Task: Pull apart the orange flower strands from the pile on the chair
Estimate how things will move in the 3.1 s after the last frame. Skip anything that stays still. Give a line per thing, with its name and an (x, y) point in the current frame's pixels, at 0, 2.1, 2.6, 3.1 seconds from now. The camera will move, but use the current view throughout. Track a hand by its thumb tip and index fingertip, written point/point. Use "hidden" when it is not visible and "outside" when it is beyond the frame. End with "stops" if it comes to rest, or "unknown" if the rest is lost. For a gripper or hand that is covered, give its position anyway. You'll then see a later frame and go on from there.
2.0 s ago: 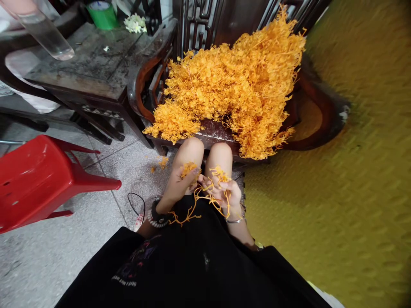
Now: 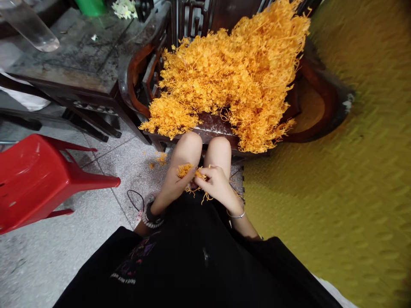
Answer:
left hand: (198, 169)/(191, 179) (197, 105)/(190, 86) unknown

